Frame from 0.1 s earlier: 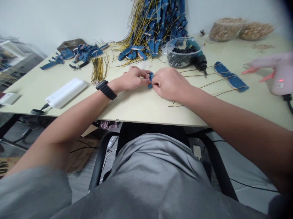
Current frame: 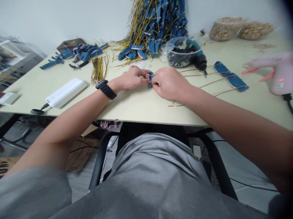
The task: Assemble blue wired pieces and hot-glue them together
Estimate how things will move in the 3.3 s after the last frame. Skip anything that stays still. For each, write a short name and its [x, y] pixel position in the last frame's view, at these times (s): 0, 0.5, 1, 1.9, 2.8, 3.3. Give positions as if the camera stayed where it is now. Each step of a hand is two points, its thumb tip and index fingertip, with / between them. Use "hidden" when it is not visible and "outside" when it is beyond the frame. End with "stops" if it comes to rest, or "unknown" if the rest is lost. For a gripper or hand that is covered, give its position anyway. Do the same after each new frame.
blue piece with yellow and black wires: [151, 80] [150, 80] [151, 80] [154, 82] [145, 82] [140, 86]
left hand: [149, 86]/[150, 85] [148, 85]/[148, 86] [151, 84]/[146, 87] [159, 94]/[155, 74] [139, 83]/[152, 85] [132, 94]/[151, 88]
right hand: [155, 83]/[153, 89] [155, 83]/[152, 88] [149, 85]/[149, 86] [153, 80]/[156, 84] [145, 80]/[148, 86] [140, 83]/[141, 88]

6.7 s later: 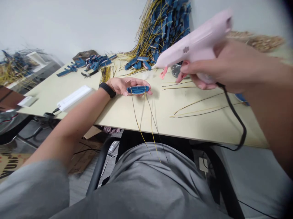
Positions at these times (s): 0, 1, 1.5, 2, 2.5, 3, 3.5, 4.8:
pink hot glue gun: [198, 46] [172, 75] [171, 75] [172, 75] [174, 75] [173, 76] [174, 75] [172, 76]
left hand: [125, 94]/[146, 89] [125, 95]/[147, 92] [125, 95]/[148, 93] [127, 96]/[147, 94] [126, 96]/[147, 94] [126, 98]/[148, 95] [128, 102]/[148, 96] [132, 102]/[147, 97]
right hand: [176, 75]/[180, 80] [166, 91]/[167, 93] [161, 93]/[169, 94] [168, 92]/[170, 95] [169, 92]/[172, 96] [169, 93]/[173, 95] [169, 94]/[174, 94] [169, 93]/[172, 96]

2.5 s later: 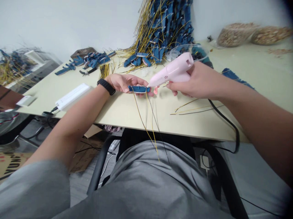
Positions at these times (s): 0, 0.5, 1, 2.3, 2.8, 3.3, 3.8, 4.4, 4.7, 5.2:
pink hot glue gun: [175, 70] [174, 71] [175, 70] [172, 71] [173, 70] [169, 73] [173, 65] [159, 67] [158, 69] [157, 69]
left hand: [125, 94]/[147, 91] [126, 96]/[148, 92] [127, 99]/[148, 93] [131, 99]/[147, 94] [127, 98]/[150, 95] [132, 98]/[151, 95] [131, 99]/[148, 93] [132, 99]/[156, 90] [137, 98]/[158, 88] [131, 99]/[153, 94]
right hand: [170, 88]/[173, 92] [169, 89]/[174, 91] [169, 90]/[175, 91] [169, 89]/[173, 92] [164, 91]/[170, 90] [157, 94]/[168, 93] [155, 89]/[166, 89] [147, 91]/[156, 90] [146, 91]/[156, 92] [150, 91]/[160, 94]

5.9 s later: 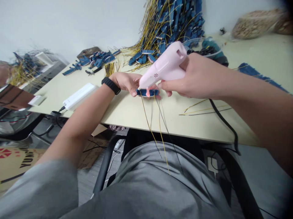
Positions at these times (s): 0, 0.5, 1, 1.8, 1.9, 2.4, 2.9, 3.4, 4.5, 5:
pink hot glue gun: [166, 67] [168, 66] [170, 66] [166, 67] [166, 67] [168, 67] [171, 65] [171, 67] hidden outside
left hand: [139, 97]/[158, 90] [135, 99]/[157, 94] [137, 99]/[157, 92] [137, 99]/[164, 89] [135, 99]/[159, 94] [134, 101]/[148, 96] [130, 101]/[150, 98] [134, 103]/[153, 97] [134, 102]/[155, 95] [132, 102]/[155, 95]
right hand: [155, 91]/[167, 94] [153, 91]/[167, 91] [157, 91]/[170, 89] [156, 90]/[169, 94] [155, 90]/[168, 94] [155, 92]/[168, 93] [156, 91]/[169, 90] [160, 90]/[172, 90] unknown

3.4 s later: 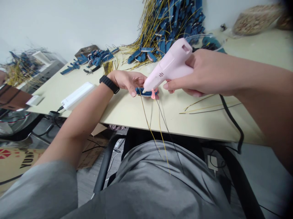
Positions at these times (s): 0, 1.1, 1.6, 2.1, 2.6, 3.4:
pink hot glue gun: [171, 64] hidden outside outside stops
blue piece with yellow and black wires: [250, 66] [250, 66] [250, 66] [250, 66] [251, 69] [274, 53]

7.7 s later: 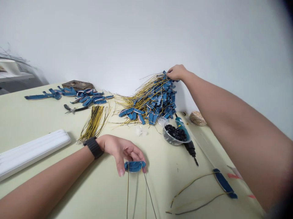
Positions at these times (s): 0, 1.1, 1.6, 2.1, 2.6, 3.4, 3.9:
blue piece with yellow and black wires: [224, 183] [224, 183] [224, 183] [223, 181] [221, 181] [207, 156] [204, 149]
left hand: [107, 174]/[142, 167] [111, 177]/[144, 166] [115, 179]/[145, 167] [118, 176]/[143, 163] [118, 178]/[143, 164] stops
right hand: [168, 75]/[167, 75] [175, 73]/[170, 70] [189, 158]/[186, 149] [233, 198]/[207, 163] [230, 194]/[208, 165] [211, 164]/[199, 146] [209, 152]/[199, 134]

